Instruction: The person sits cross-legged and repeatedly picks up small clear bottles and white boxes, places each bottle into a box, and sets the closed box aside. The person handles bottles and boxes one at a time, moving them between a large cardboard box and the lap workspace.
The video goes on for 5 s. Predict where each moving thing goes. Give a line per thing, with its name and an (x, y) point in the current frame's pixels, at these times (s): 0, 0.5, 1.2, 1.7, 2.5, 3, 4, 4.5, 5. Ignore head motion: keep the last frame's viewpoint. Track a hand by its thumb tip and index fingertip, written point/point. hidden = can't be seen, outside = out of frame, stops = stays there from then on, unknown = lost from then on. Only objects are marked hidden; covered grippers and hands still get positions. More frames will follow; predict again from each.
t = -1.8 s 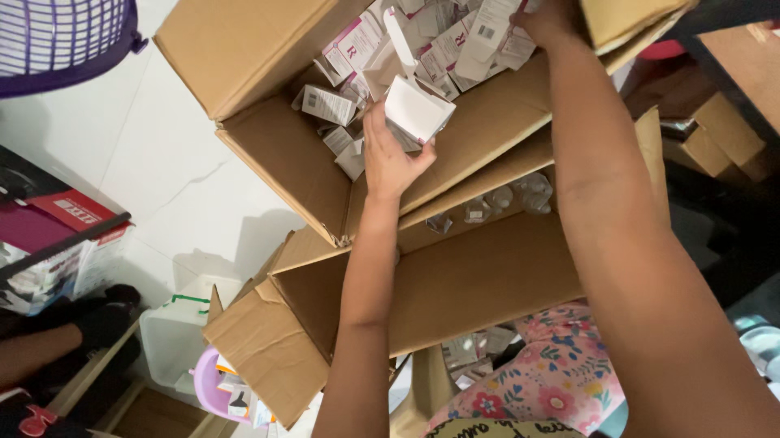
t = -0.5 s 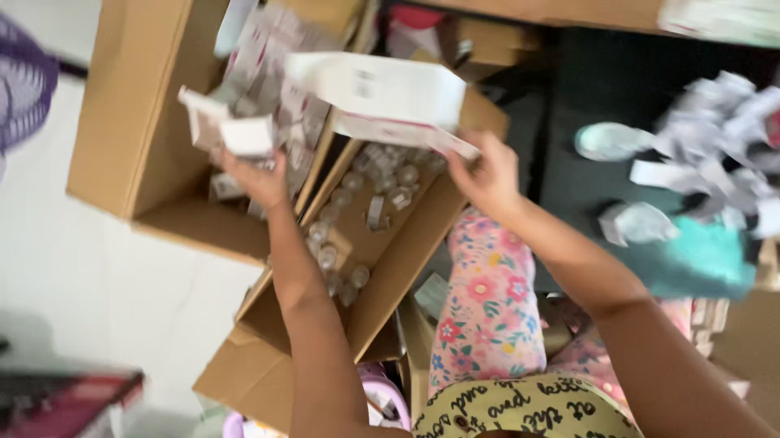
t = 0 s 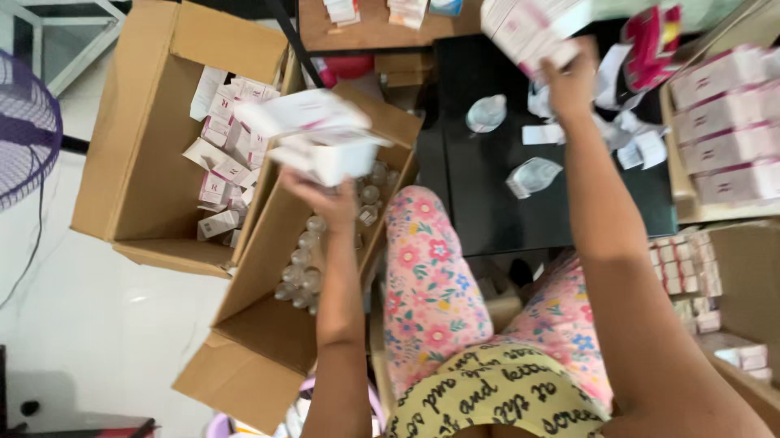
white and pink carton: (331, 158) (468, 182) (491, 169) (514, 231) (487, 232) (470, 232) (486, 192) (489, 190) (480, 195)
white and pink carton: (529, 29) (506, 78) stops
white and pink carton: (301, 116) (531, 170) (629, 142) (617, 159) stops
left hand: (345, 172)/(284, 165) (456, 193)/(465, 146) (483, 203)/(457, 140) (486, 227)/(503, 177) (470, 199)/(501, 174) (458, 192)/(492, 172) (463, 181)/(451, 159) (472, 200)/(475, 175) (478, 218)/(471, 169)
right hand: (548, 60)/(564, 44) (566, 172)/(569, 130) (579, 167)/(621, 145) (561, 171)/(547, 160) (527, 201)/(526, 196) (511, 226)/(512, 202) (487, 200)/(505, 169) (517, 188)/(523, 179) (502, 192)/(519, 187)

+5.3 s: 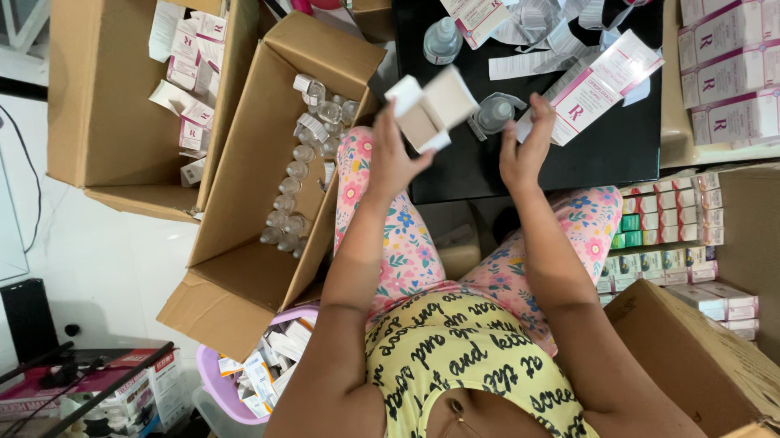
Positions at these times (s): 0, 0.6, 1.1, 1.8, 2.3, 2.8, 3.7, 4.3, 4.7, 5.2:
white and pink carton: (423, 119) (418, 112) (442, 114) (444, 127) (444, 126) (459, 139) (463, 128) (459, 124) (455, 130) (452, 127)
small clear bottle: (494, 114) (492, 117) (439, 176) (432, 137) (437, 131) (450, 139) (456, 130) (453, 127) (444, 131) (439, 132)
left hand: (432, 151)/(393, 96) (434, 139)/(386, 93) (445, 144)/(418, 93) (450, 157)/(425, 100) (450, 157)/(429, 100) (458, 169)/(441, 109) (460, 160)/(448, 130) (453, 139)/(434, 103) (461, 164)/(433, 103) (457, 163)/(431, 103)
right hand: (505, 122)/(535, 95) (479, 136)/(513, 97) (455, 187)/(449, 148) (452, 162)/(432, 121) (447, 147)/(450, 101) (519, 116)/(524, 107) (511, 129)/(513, 114) (486, 127)/(491, 113) (453, 146)/(459, 131) (455, 144)/(452, 131)

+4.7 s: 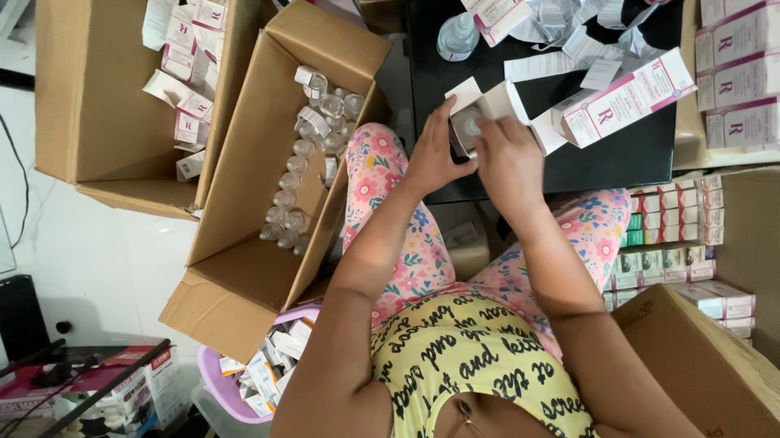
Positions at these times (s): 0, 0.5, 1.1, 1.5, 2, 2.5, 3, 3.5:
white and pink carton: (477, 124) (473, 121) (473, 118) (473, 127) (479, 120) (485, 121) (625, 108) outside
left hand: (479, 160)/(453, 96) (476, 158)/(451, 96) (476, 162)/(453, 98) (480, 178)/(451, 97) (482, 151)/(461, 99) (480, 157)/(462, 105) (507, 169)/(483, 108) (529, 128)/(526, 83)
right hand: (475, 141)/(482, 126) (475, 139)/(473, 125) (466, 139)/(460, 119) (488, 136)/(482, 122) (487, 135)/(489, 125) (481, 156)/(483, 139) (602, 148)/(646, 133) (748, 106)/outside

